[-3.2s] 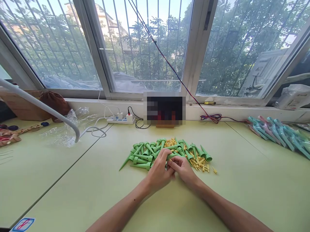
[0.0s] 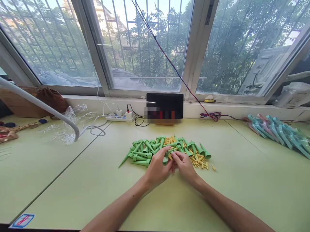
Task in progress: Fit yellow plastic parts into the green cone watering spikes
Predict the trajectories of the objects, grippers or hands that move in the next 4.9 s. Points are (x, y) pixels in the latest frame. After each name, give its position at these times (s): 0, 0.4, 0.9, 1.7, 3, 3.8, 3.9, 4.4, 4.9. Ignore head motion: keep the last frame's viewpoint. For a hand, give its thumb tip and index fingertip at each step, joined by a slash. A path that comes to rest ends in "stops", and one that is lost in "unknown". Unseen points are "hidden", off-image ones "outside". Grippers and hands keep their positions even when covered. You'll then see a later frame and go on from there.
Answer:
left hand: (173, 158)/(173, 148) (172, 160)/(174, 149) (171, 161)/(173, 149) (171, 163)/(176, 154) (168, 166)/(174, 150) (168, 165)/(176, 152) (169, 164)/(175, 152) (171, 162)/(175, 149) (176, 164)/(175, 156)
right hand: (171, 153)/(170, 161) (171, 154)/(172, 162) (168, 158)/(171, 160) (169, 160)/(168, 162) (165, 163)/(168, 163) (168, 161)/(170, 164) (168, 161)/(170, 165) (171, 158)/(173, 168) (169, 160)/(172, 165)

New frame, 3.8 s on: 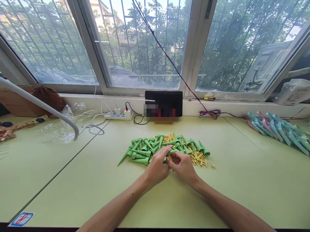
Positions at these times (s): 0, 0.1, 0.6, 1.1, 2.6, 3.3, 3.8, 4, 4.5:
left hand: (167, 163)/(175, 149) (168, 162)/(174, 149) (170, 160)/(174, 147) (175, 162)/(174, 154) (174, 161)/(178, 151) (174, 162)/(171, 161) (178, 163)/(170, 161) (177, 163)/(167, 161) (177, 163)/(167, 161)
right hand: (167, 159)/(169, 162) (167, 159)/(169, 162) (170, 156)/(172, 165) (168, 158)/(171, 163) (169, 159)/(171, 160) (170, 159)/(172, 160) (171, 159)/(176, 163) stops

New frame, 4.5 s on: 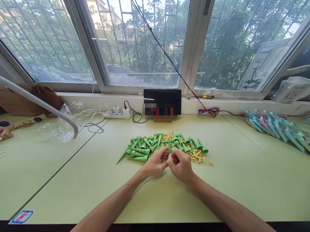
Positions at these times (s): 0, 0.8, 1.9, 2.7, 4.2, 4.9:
green cone watering spike: (170, 149) (170, 149) (170, 149) (170, 149) (160, 152) (161, 161)
left hand: (176, 160)/(166, 159) (175, 162)/(167, 159) (174, 161)/(166, 160) (174, 161)/(168, 160) (165, 152)/(164, 147) (169, 164)/(168, 158)
right hand: (170, 157)/(175, 163) (170, 156)/(175, 161) (171, 157)/(175, 162) (171, 157)/(175, 162) (169, 153)/(169, 159) (170, 152)/(167, 150)

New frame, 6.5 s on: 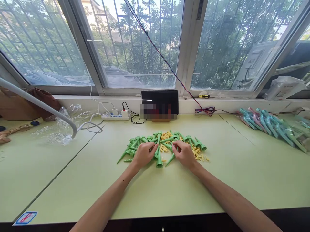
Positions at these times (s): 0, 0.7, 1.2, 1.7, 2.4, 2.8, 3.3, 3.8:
left hand: (158, 145)/(153, 153) (159, 145)/(154, 154) (158, 144)/(154, 154) (158, 145)/(153, 154) (159, 146)/(154, 154) (159, 146)/(155, 154) (163, 151)/(162, 151) (166, 155)/(165, 155)
right hand: (174, 146)/(171, 147) (167, 151)/(163, 148) (167, 151)/(163, 151) (167, 151)/(163, 151) (167, 153)/(163, 152) (166, 151)/(163, 149) (168, 149)/(162, 148) (167, 150)/(164, 151)

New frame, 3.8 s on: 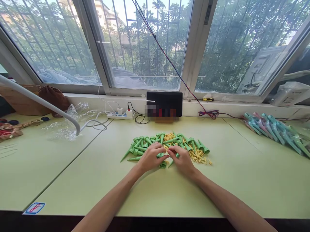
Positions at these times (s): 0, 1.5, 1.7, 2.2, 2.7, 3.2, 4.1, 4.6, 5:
small yellow plastic part: (167, 149) (172, 148) (172, 148) (168, 149) (168, 149) (168, 148) (168, 149) (173, 145) (173, 145)
left hand: (168, 155)/(167, 156) (164, 150)/(166, 153) (165, 149)/(166, 151) (165, 151)/(168, 149) (166, 151)/(168, 152) (165, 150)/(167, 151) (165, 150)/(166, 152) (169, 159)/(162, 164) (169, 161)/(161, 166)
right hand: (169, 151)/(167, 152) (175, 144)/(173, 147) (175, 144)/(173, 148) (171, 149)/(169, 154) (170, 149)/(168, 151) (171, 150)/(168, 148) (171, 149)/(169, 148) (174, 146)/(173, 146) (174, 146)/(173, 146)

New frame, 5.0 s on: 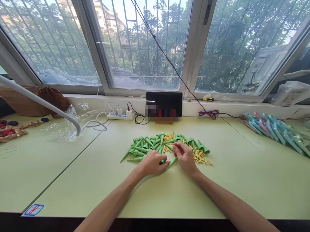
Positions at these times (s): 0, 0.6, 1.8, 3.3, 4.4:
green cone watering spike: (162, 161) (163, 163) (160, 152) (159, 148) (161, 149)
left hand: (169, 162)/(161, 167) (166, 167)/(162, 167) (160, 142)/(160, 142) (164, 151)/(167, 142) (165, 154)/(169, 147)

